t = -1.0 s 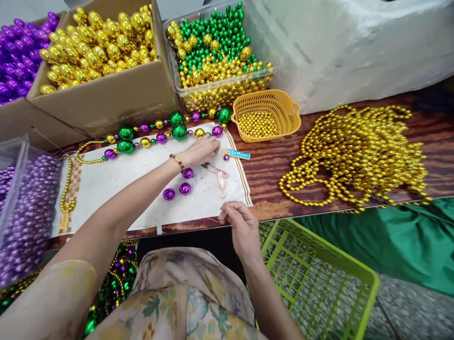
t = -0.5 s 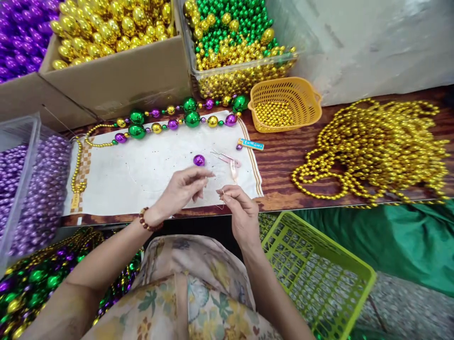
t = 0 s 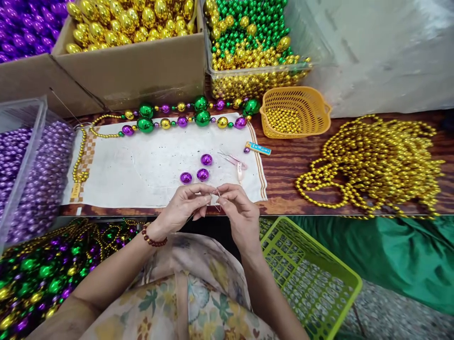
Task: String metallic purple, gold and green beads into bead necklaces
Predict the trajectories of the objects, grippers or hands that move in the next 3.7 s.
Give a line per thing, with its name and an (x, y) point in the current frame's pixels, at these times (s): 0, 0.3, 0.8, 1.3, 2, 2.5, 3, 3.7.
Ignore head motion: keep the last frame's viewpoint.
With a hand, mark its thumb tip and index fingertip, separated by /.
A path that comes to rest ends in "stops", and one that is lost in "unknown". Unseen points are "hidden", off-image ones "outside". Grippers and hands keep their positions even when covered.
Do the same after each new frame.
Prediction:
long needle with thread: (218, 195) (216, 196) (216, 196) (216, 197) (198, 193) (179, 210) (208, 230) (230, 208)
left hand: (216, 197)/(217, 194) (215, 198)/(218, 194) (214, 199)/(219, 196) (214, 199)/(219, 198) (195, 196)/(207, 191) (168, 212)/(185, 203) (196, 229)/(206, 224) (199, 166)/(203, 159)
right hand: (219, 198)/(218, 205) (218, 198)/(216, 205) (219, 197)/(217, 205) (218, 196)/(217, 204) (278, 197)/(273, 201) unknown

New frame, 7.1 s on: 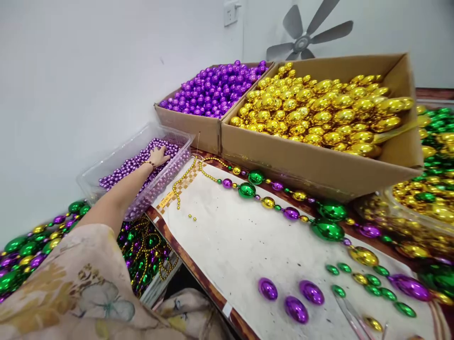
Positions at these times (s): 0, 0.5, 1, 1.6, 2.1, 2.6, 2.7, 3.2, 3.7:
small green bead: hidden hidden hidden hidden hidden outside (427, 339) (357, 302) (348, 304)
handful of small purple beads: hidden hidden (223, 162) (333, 266) stops

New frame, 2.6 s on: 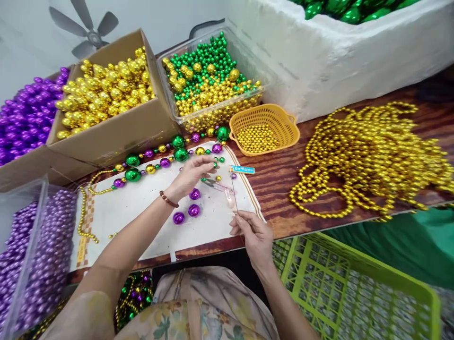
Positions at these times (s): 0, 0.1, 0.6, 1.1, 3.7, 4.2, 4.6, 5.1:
long needle with thread: (234, 194) (225, 198) (197, 207) (194, 210) (207, 203) (213, 200) (210, 205) (199, 206)
large purple bead: (194, 194) (194, 194) (194, 194) (194, 194) (194, 194) (192, 189) (188, 190) (168, 182)
small green bead: (215, 164) (199, 170) (181, 181) (174, 187) (214, 221) (220, 220) (218, 225) (210, 229)
left hand: (215, 165)/(217, 164) (198, 167)/(204, 164) (179, 180)/(178, 178) (174, 187)/(174, 179) (162, 177)/(165, 169) (196, 195)/(196, 184) (192, 198)/(190, 183) (164, 184)/(165, 172)
right hand: (238, 216)/(232, 215) (231, 221)/(226, 217) (213, 236)/(205, 232) (208, 239)/(202, 237) (213, 226)/(215, 228) (220, 226)/(219, 229) (218, 231)/(217, 234) (211, 235)/(209, 241)

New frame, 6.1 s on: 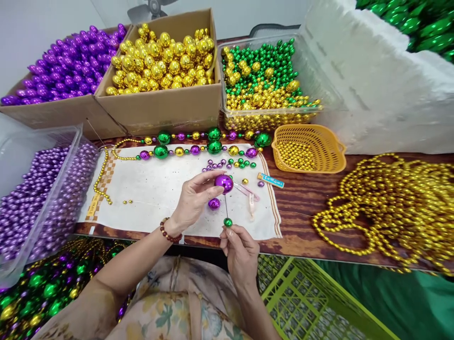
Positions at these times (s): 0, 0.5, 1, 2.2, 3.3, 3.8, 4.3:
long needle with thread: (226, 205) (239, 198) (236, 201) (219, 210) (295, 220) (312, 251) (330, 283)
large purple bead: (223, 183) (240, 214) (239, 218) (216, 210) (148, 205) (126, 199) (127, 204)
small green bead: (228, 222) (239, 226) (240, 230) (217, 223) hidden hidden hidden
small gold bead: (245, 181) (245, 181) (246, 174) (218, 194) (158, 201) (135, 195) hidden
left hand: (225, 187)/(223, 172) (239, 185)/(243, 181) (247, 178)/(250, 180) (218, 190)/(223, 191) (163, 206)/(164, 206) (138, 196)/(141, 194) (171, 190)/(175, 183)
right hand: (229, 228)/(225, 231) (238, 231)/(234, 235) (241, 237)/(236, 239) (215, 229)/(210, 234) (269, 233)/(267, 231) unknown

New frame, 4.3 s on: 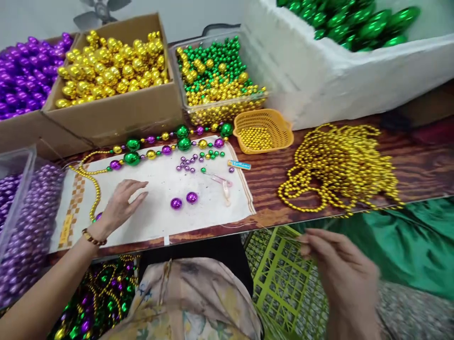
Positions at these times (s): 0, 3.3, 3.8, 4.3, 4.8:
pair of large green beads: hidden hidden outside (310, 109) (271, 126)
left hand: (146, 193)/(150, 185) (371, 47)/(359, 40) unknown

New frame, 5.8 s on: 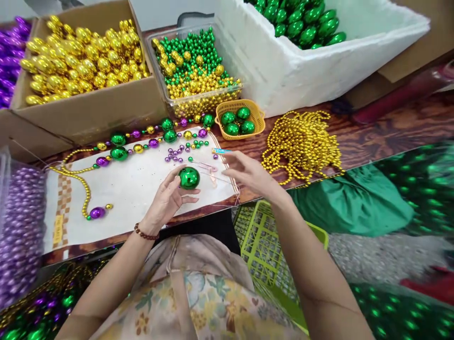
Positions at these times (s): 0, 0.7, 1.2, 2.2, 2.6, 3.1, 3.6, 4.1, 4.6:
long needle with thread: hidden (231, 179) (209, 198) (185, 208) (188, 209) (192, 219) (189, 219) (180, 214) (189, 220)
large green bead: (189, 178) (176, 197) (174, 205) (156, 193) (160, 200) (164, 224) (153, 225) (147, 214) (167, 224)
left hand: (181, 178)/(186, 169) (175, 202)/(169, 179) (183, 217)/(170, 193) (156, 199)/(150, 178) (162, 206)/(155, 183) (175, 236)/(159, 206) (158, 238)/(149, 204) (152, 224)/(142, 193) (168, 236)/(164, 199)
right hand: (220, 176)/(217, 165) (238, 185)/(237, 187) (216, 217)/(216, 215) (199, 233)/(195, 235) (195, 230)/(193, 230) (195, 230)/(190, 233) (194, 231)/(188, 233) (186, 227)/(181, 229) (190, 226)/(187, 229)

